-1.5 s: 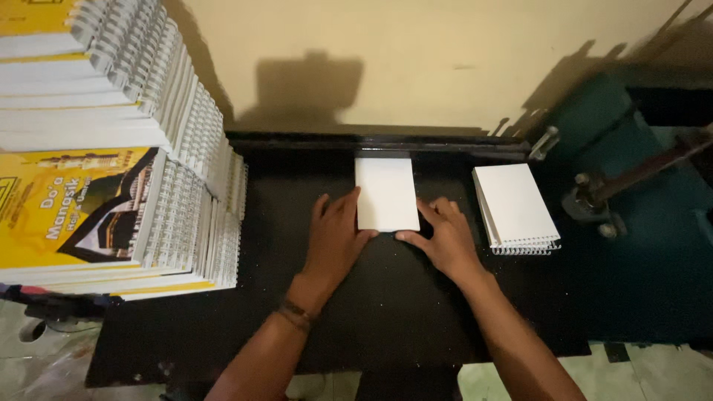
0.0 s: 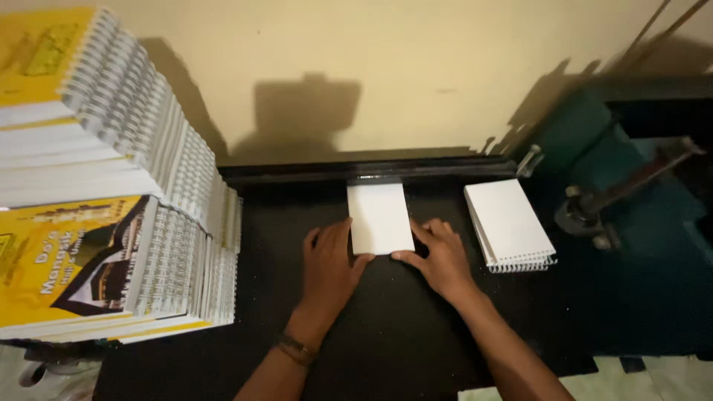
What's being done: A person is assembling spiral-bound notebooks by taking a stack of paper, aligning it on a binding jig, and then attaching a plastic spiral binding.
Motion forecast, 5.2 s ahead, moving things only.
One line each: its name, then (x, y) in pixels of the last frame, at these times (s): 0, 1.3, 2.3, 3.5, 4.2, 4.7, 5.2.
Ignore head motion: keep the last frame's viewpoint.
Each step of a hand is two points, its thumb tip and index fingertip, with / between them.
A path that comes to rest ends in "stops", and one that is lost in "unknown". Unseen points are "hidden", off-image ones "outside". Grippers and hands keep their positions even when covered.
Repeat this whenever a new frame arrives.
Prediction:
spiral notebook with yellow cover and white back: (380, 218) (382, 218) (374, 250) (394, 235) (386, 227) (376, 237) (373, 240)
left hand: (372, 254)/(349, 219) (373, 254)/(351, 221) (356, 243)/(334, 227) (396, 280)/(376, 228) (375, 257)/(368, 235) (338, 251)/(335, 220) (353, 245)/(339, 230)
right hand: (396, 255)/(408, 220) (398, 256)/(410, 222) (401, 235)/(405, 226) (408, 246)/(401, 229) (434, 224)/(443, 199) (420, 248)/(429, 215) (406, 247)/(415, 221)

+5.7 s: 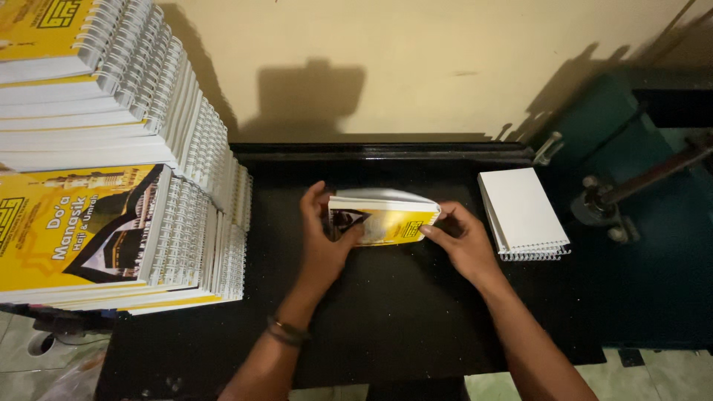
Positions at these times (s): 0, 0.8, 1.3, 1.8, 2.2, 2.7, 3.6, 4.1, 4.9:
spiral notebook with yellow cover and white back: (384, 221) (379, 225) (385, 229) (387, 229) (384, 228) (387, 266) outside (108, 213) (96, 199)
left hand: (361, 229)/(326, 187) (365, 229)/(351, 219) (365, 231)/(355, 210) (369, 231)/(356, 214) (366, 231)/(353, 211) (338, 286)/(342, 267) outside/(145, 345) outside outside
right hand: (418, 231)/(424, 215) (420, 233)/(429, 217) (424, 232)/(428, 218) (426, 229)/(430, 218) (421, 230)/(425, 218) (440, 265)/(424, 216) (265, 388)/(232, 315) (123, 244)/(113, 220) (95, 221)/(142, 158)

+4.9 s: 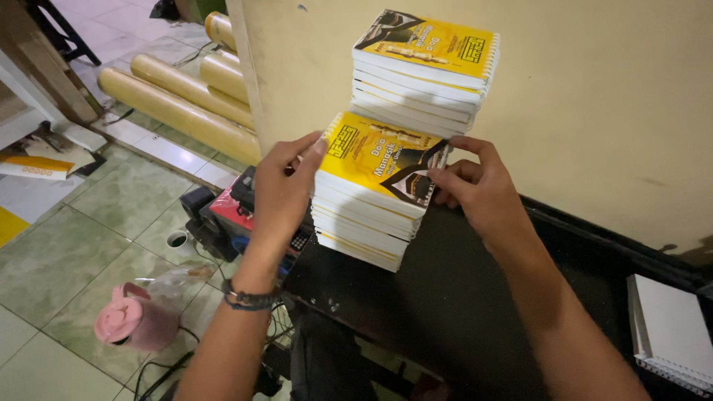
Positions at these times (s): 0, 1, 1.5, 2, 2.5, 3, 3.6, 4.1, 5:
white spiral notebook: (672, 325) (672, 325) (672, 325) (672, 325) (678, 326) (683, 362) (561, 336) (559, 349) (572, 351)
left hand: (320, 147)/(315, 133) (312, 177)/(303, 163) (312, 186)/(301, 167) (465, 311)/(473, 303) (472, 328)/(481, 315) (489, 329)/(501, 319) (574, 334)/(575, 319) (559, 328)/(560, 300) (575, 353)/(577, 329)
right hand: (429, 172)/(452, 147) (410, 208)/(428, 164) (416, 218)/(440, 172) (617, 337)/(614, 317) (692, 380)/(694, 369) outside (604, 347)/(591, 309) (610, 346)/(599, 321) (626, 369)/(606, 332)

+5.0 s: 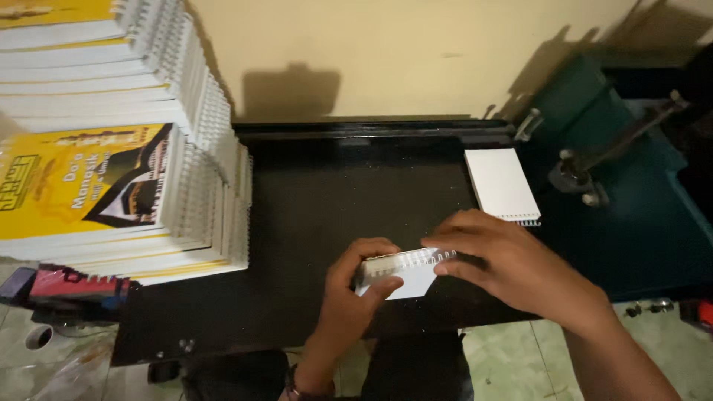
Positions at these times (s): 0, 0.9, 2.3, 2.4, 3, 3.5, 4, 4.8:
white spiral notebook: (403, 273) (414, 282) (379, 233) (378, 232) (376, 174) stops
left hand: (398, 279)/(394, 254) (405, 280)/(404, 250) (374, 287)/(337, 240) (376, 282)/(343, 232) (372, 208)/(345, 168) (372, 205)/(346, 168) stops
right hand: (437, 274)/(417, 244) (440, 285)/(427, 257) (395, 289)/(413, 239) (392, 285)/(408, 234) (389, 212)/(402, 181) stops

